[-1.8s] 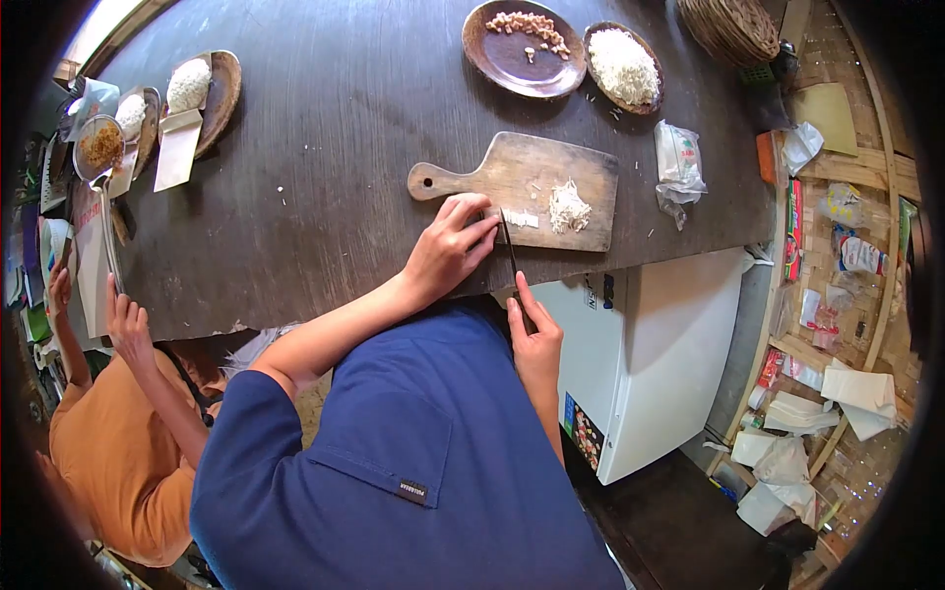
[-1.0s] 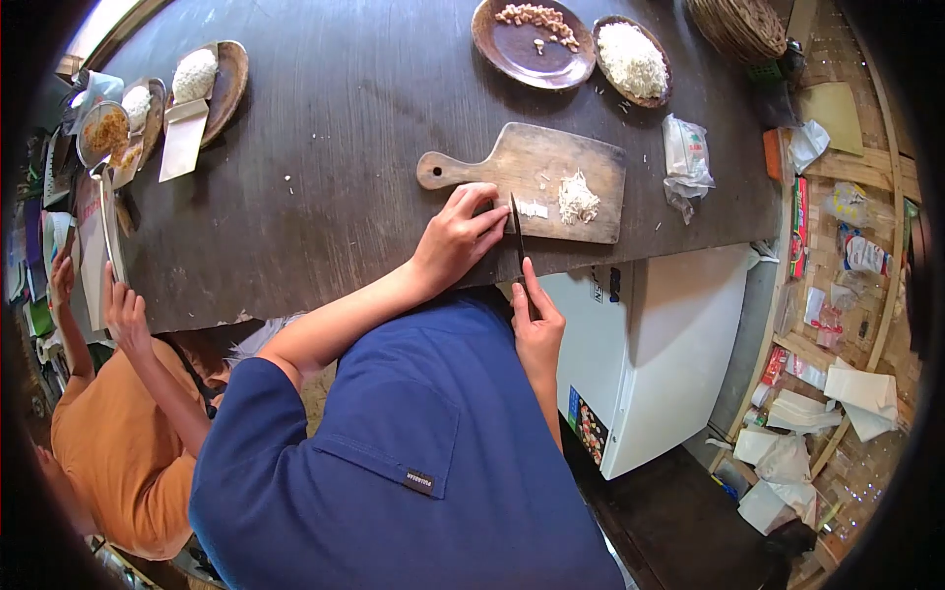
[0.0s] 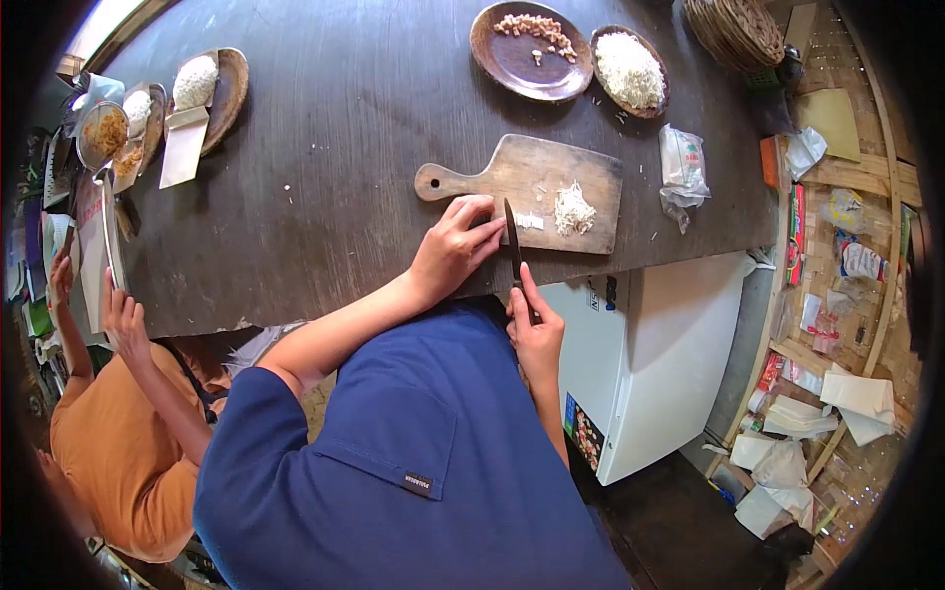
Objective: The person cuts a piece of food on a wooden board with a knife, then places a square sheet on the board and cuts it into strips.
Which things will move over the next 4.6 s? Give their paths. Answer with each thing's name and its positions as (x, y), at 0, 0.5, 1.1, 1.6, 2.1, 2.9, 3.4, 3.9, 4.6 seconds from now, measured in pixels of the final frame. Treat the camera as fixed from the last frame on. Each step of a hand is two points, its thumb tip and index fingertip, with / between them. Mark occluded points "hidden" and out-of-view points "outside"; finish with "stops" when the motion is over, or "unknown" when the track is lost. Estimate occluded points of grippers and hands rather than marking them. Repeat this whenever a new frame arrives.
black-handled kitchen knife: (515, 258) (515, 266) (528, 249) (569, 248) (580, 254) (563, 262) (577, 251) (607, 239) (620, 250)
left hand: (494, 237)/(502, 220) (495, 235)/(502, 221) (494, 234)/(503, 218) (485, 215)/(491, 188) (484, 214)/(493, 189) (489, 219)/(497, 195) (492, 223)/(497, 196) (574, 236)/(580, 162) (580, 235)/(598, 168)
right hand: (510, 294)/(520, 266) (510, 302)/(520, 274) (518, 284)/(530, 255) (558, 281)/(565, 256) (569, 282)/(576, 256) (562, 295)/(566, 269) (569, 279)/(579, 251) (606, 260)/(623, 238) (612, 276)/(627, 260)

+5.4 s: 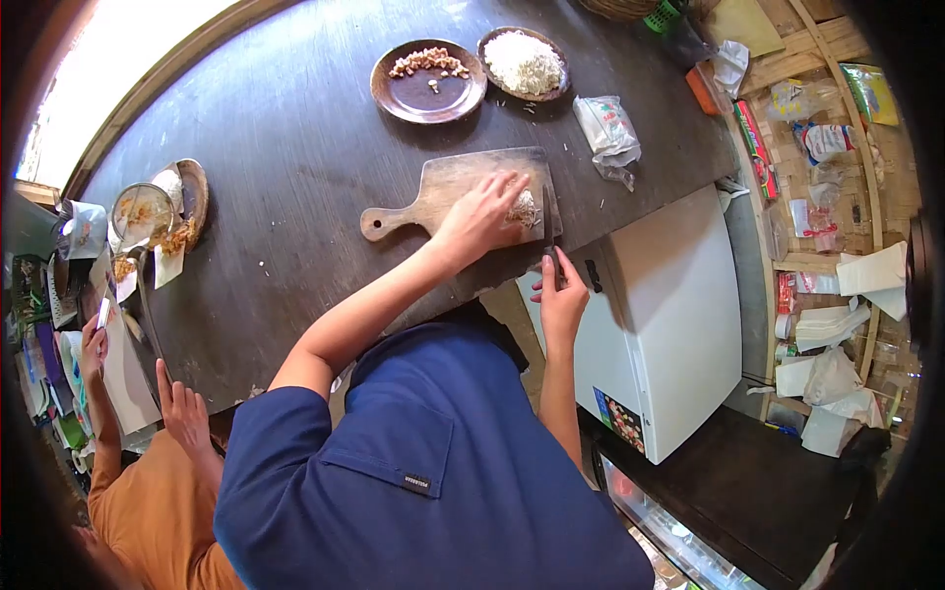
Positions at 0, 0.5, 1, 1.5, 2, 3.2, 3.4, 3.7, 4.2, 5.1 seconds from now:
black-handled kitchen knife: (549, 237) (539, 237) (552, 224) (558, 181) (570, 187) (568, 134) (566, 94) (573, 87) (573, 149) (570, 179)
wooden cutting board with handle: (480, 198) (480, 198) (480, 198) (504, 158) stops
small pile of pale shreds: (524, 208) (527, 208) (516, 202) (516, 202) (546, 162) (534, 150) (533, 155) stops
left hand: (517, 228)/(523, 176) (526, 228)/(529, 174) (483, 257)/(465, 171) (519, 206)/(499, 135) (539, 174)/(549, 136) (541, 129)/(548, 111) (540, 75)/(544, 60) (528, 59)/(529, 40) (521, 115)/(506, 93) (531, 154)/(530, 130)
right hand: (544, 257)/(552, 246) (538, 256)/(540, 246) (534, 243)/(543, 234) (547, 203)/(556, 193) (563, 208)/(575, 192) (563, 163)/(572, 149) (566, 115)/(576, 102) (570, 106)/(581, 95) (577, 168)/(587, 151) (573, 191)/(582, 175)

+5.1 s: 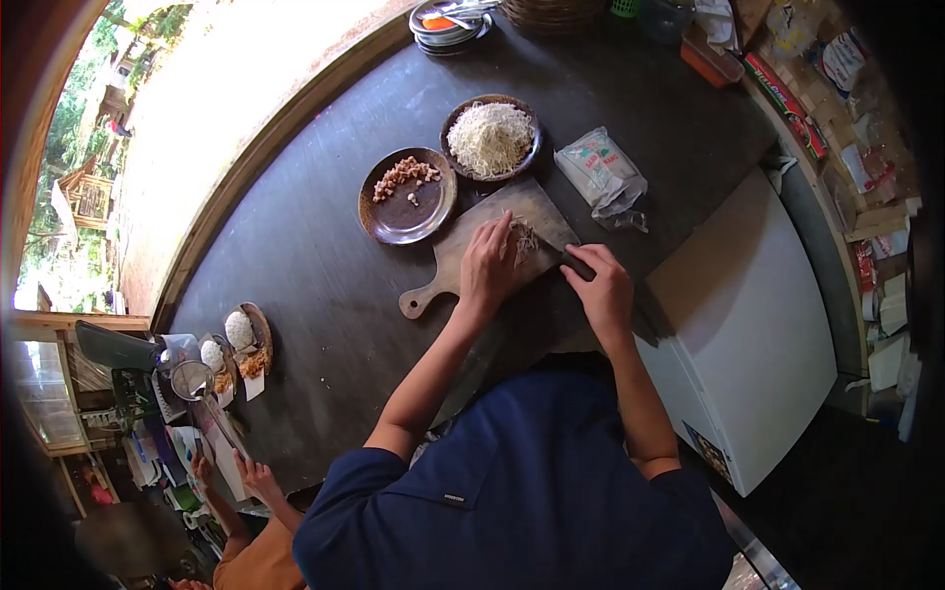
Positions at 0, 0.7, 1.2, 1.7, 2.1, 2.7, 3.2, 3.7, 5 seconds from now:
black-handled kitchen knife: (561, 254) (567, 262) (550, 260) (534, 274) (545, 231) (530, 154) (553, 267) (558, 255) (530, 169)
small pile of pale shreds: (524, 239) (523, 242) (518, 244) (508, 246) (514, 204) hidden hidden hidden hidden
left hand: (516, 239)/(509, 214) (527, 260)/(509, 212) (512, 265)/(494, 228) (503, 263)/(489, 227) (505, 269)/(477, 232) (507, 272)/(482, 237) (500, 258)/(480, 227) (508, 260)/(490, 230) (507, 272)/(489, 251)
right hand: (568, 265)/(573, 245) (568, 274)/(578, 263) (560, 284)/(570, 268) (542, 289)/(548, 274) (553, 246)/(555, 232) (543, 182)/(553, 166) (567, 283)/(578, 270) (568, 277)/(579, 269) (543, 191)/(552, 186)

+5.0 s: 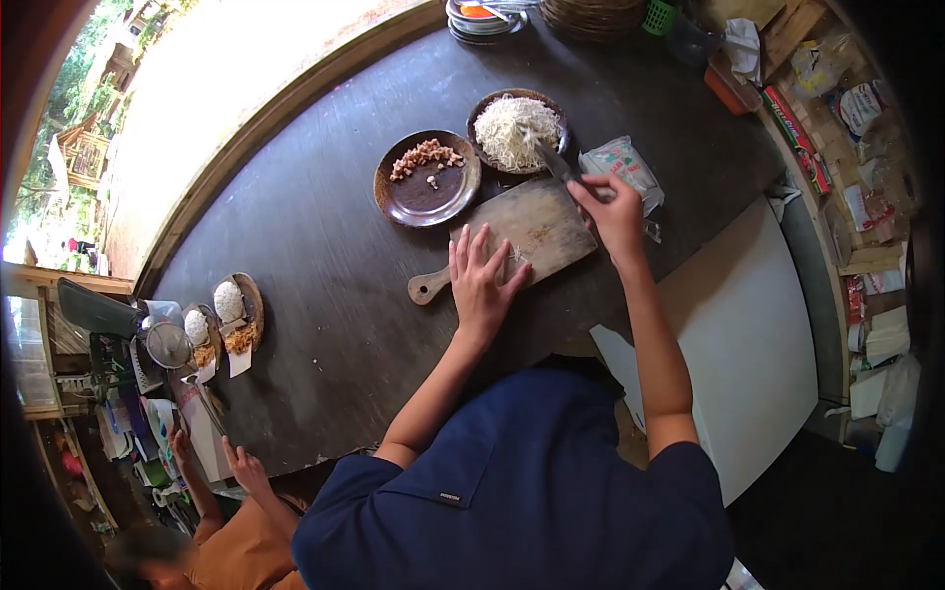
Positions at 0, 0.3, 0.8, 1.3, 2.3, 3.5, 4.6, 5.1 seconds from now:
black-handled kitchen knife: (560, 167) (569, 154) (561, 285) (551, 293) (558, 153) hidden hidden (560, 269)
square pale wrapper sheet: hidden hidden hidden hidden hidden hidden (522, 216) (501, 250)
left hand: (524, 266)/(508, 243) (520, 259)/(512, 245) (511, 269)/(511, 250) (507, 272)/(502, 248) (499, 271)/(493, 243) (627, 196)/(623, 180) (512, 219)/(508, 212) (505, 285)/(487, 242)
right hand: (571, 190)/(578, 186) (580, 181)/(594, 170) (575, 306)/(584, 301) (563, 309)/(570, 305) (566, 181)/(578, 167) (651, 309)/(645, 309) (645, 312)/(643, 312) (563, 303)/(576, 275)

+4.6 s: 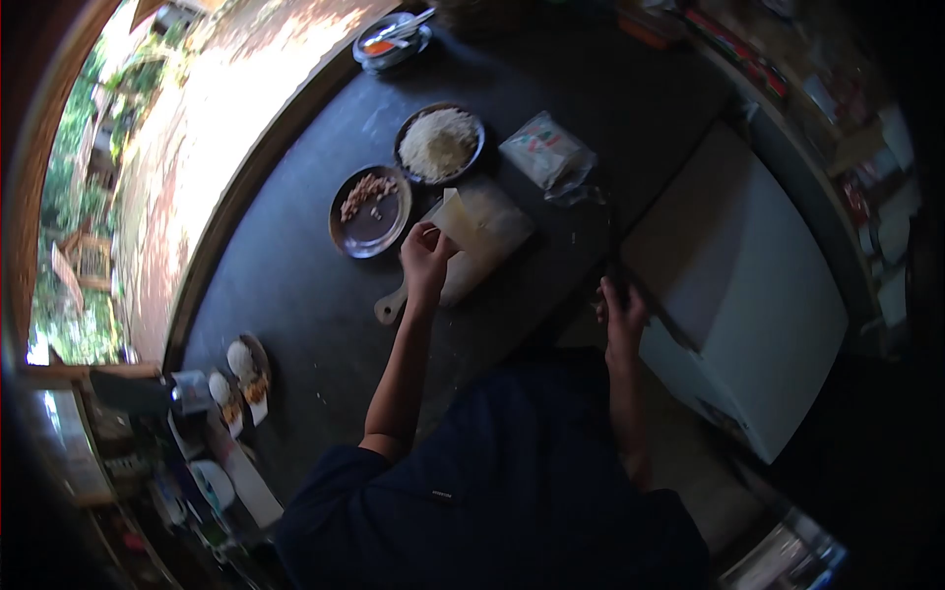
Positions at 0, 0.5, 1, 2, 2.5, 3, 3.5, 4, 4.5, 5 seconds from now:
black-handled kitchen knife: hidden (502, 260) (493, 257) (492, 253) (451, 241) (448, 235) (454, 242) (468, 254) (492, 270) (445, 245)
square pale wrapper sheet: (458, 220) (439, 258) (450, 251) (436, 245) (437, 245) (437, 251) (444, 251) (452, 252) (441, 249) (443, 249)
left hand: (447, 226)/(444, 221) (454, 288)/(422, 254) (477, 269)/(446, 231) (467, 260)/(449, 234) (453, 252)/(434, 231) (434, 243)/(411, 206) (437, 238)/(423, 201) (444, 240)/(443, 220) (430, 242)/(423, 220) (437, 254)/(423, 231)
right hand: (604, 279)/(604, 279) (512, 291)/(521, 261) (501, 280)/(498, 249) (497, 270)/(496, 244) (472, 266)/(454, 240) (470, 266)/(452, 236) (477, 277)/(459, 245) (492, 288)/(475, 257) (521, 308)/(507, 277) (465, 273)/(449, 244)

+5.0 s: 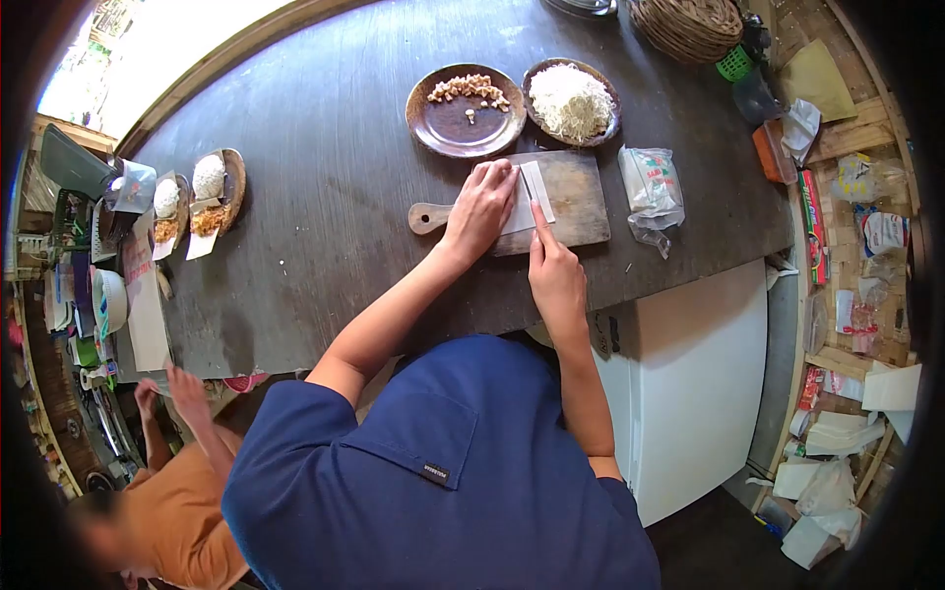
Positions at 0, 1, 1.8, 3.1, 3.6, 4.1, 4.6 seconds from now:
black-handled kitchen knife: (532, 198) (534, 212) (546, 218) (524, 217) (540, 266) (510, 200) (508, 206)
right hand: (534, 236)/(536, 200) (534, 251)/(539, 214) (547, 266)/(552, 228) (525, 255)/(529, 220) (543, 310)/(546, 274) (514, 238)/(518, 206) (509, 238)/(515, 205)

